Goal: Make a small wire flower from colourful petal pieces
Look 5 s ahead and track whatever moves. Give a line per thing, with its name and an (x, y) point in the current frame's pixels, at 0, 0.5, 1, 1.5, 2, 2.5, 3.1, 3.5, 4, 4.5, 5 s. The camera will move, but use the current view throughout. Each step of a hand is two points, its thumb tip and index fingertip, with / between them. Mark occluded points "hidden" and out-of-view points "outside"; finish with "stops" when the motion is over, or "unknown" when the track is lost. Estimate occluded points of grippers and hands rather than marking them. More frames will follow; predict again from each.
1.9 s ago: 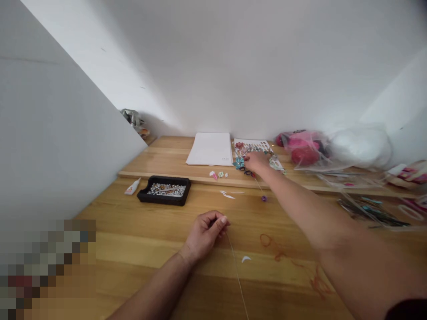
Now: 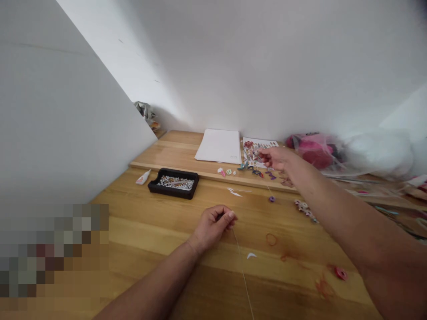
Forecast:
long thin white wire: (241, 260) (243, 279) stops
white and lilac petal flower: (256, 157) (238, 195) (232, 205) (231, 211) (231, 207) (239, 202) (237, 218) (236, 217) (234, 223) (232, 226) (235, 231)
left hand: (236, 211)/(235, 220) (231, 213)/(230, 200) (232, 212)/(232, 207) (234, 215)/(234, 210) (232, 211)/(233, 201) (231, 210)/(230, 199) (233, 215)/(234, 215) (233, 213)/(231, 208) (232, 212)/(230, 216) (234, 215)/(230, 221) (237, 221)/(231, 225)
right hand: (256, 151)/(259, 154) (239, 192)/(238, 192) (233, 207)/(235, 207) (233, 204)/(236, 208) (235, 202)/(237, 203) (245, 197)/(248, 202) (236, 210)/(238, 214) (236, 212)/(238, 215) (233, 216)/(235, 219) (233, 219)/(233, 221) (235, 223)/(237, 227)

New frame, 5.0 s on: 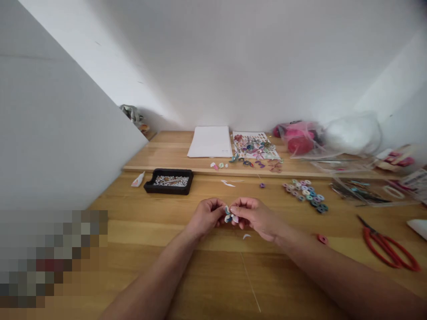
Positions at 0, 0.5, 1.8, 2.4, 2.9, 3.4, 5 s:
long thin white wire: (242, 256) (242, 255) (242, 254) (239, 244) (238, 244) (239, 244) (237, 235)
white and lilac petal flower: (230, 216) (235, 215) (250, 187) (254, 153) (253, 154) hidden (258, 153)
left hand: (231, 207)/(226, 212) (231, 207)/(229, 212) (228, 205)/(229, 204) (227, 206)/(229, 207) stops
right hand: (229, 208)/(231, 212) (234, 209)/(237, 212) (249, 182)/(248, 183) (255, 150)/(255, 150) (254, 150)/(256, 151) (239, 151)/(246, 154) unknown

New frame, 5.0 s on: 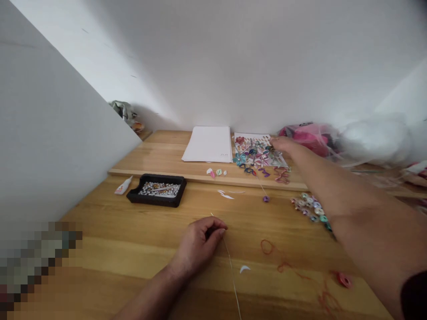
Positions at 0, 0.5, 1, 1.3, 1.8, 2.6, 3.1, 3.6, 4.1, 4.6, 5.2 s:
long thin white wire: (232, 267) (232, 269) (231, 287) (234, 290) (238, 299) (237, 309) (236, 306) (236, 300) (239, 304) stops
dark gold-edged petal flower: hidden (268, 141) (225, 233) (227, 241) (236, 245) (240, 259) (237, 265) (240, 258) (241, 258) (241, 261) (240, 245)
left hand: (222, 228)/(225, 230) (222, 228)/(225, 228) (216, 218)/(218, 205) (225, 230)/(230, 225) (226, 233)/(230, 236) (229, 242)/(243, 234) (227, 242)/(238, 248) (234, 247)/(235, 248) (235, 248)/(237, 246) (240, 254)/(236, 251) (234, 241)/(231, 237)

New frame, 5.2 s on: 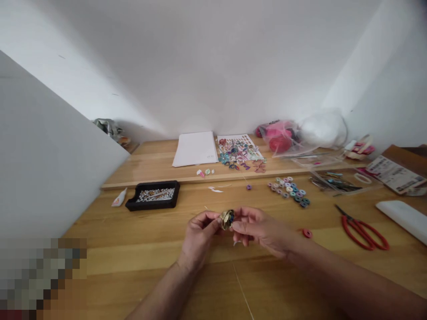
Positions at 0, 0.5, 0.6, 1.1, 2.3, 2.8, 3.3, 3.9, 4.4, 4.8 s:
long thin white wire: (234, 262) (232, 261) (232, 260) (231, 261) (226, 240) stops
dark gold-edged petal flower: (228, 220) (227, 218) (228, 217) (230, 217) (252, 139) (247, 143) stops
right hand: (232, 226)/(228, 221) (233, 220)/(230, 220) (233, 219)/(230, 216) (235, 216)/(232, 211) (256, 139)/(254, 137) (254, 143)/(251, 141) (233, 149)/(234, 148) (233, 147)/(234, 149) (225, 152)/(229, 153) (225, 149)/(228, 151)

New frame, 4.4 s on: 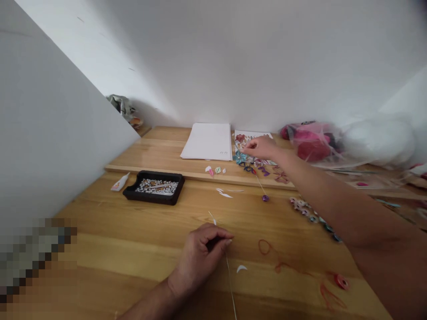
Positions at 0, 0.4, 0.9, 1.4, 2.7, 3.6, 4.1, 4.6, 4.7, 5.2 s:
right hand: (243, 151)/(247, 152) (244, 147)/(246, 150) (264, 157)/(261, 157) (262, 159)/(257, 155) (237, 150)/(237, 151) (239, 150)/(237, 151) (291, 148)/(289, 148) (282, 149)/(280, 150) (283, 148)/(282, 149) (286, 145)/(283, 144)

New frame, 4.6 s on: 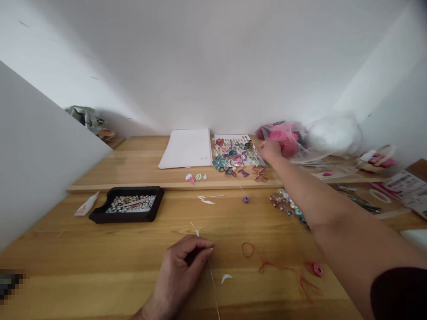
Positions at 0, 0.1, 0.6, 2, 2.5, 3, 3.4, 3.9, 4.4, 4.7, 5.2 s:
long thin white wire: (211, 273) (211, 272) (212, 273) (210, 272) (217, 304) (218, 306) (218, 305) (217, 309) (220, 319) outside (217, 313)
left hand: (209, 248)/(213, 247) (208, 248)/(213, 248) (209, 247)/(214, 246) (209, 248)/(214, 247) (208, 246)/(208, 240) (206, 242)/(203, 233) (204, 240)/(202, 230) (206, 242)/(206, 234) (207, 243)/(209, 237) (206, 242)/(208, 236) (204, 240)/(207, 233)

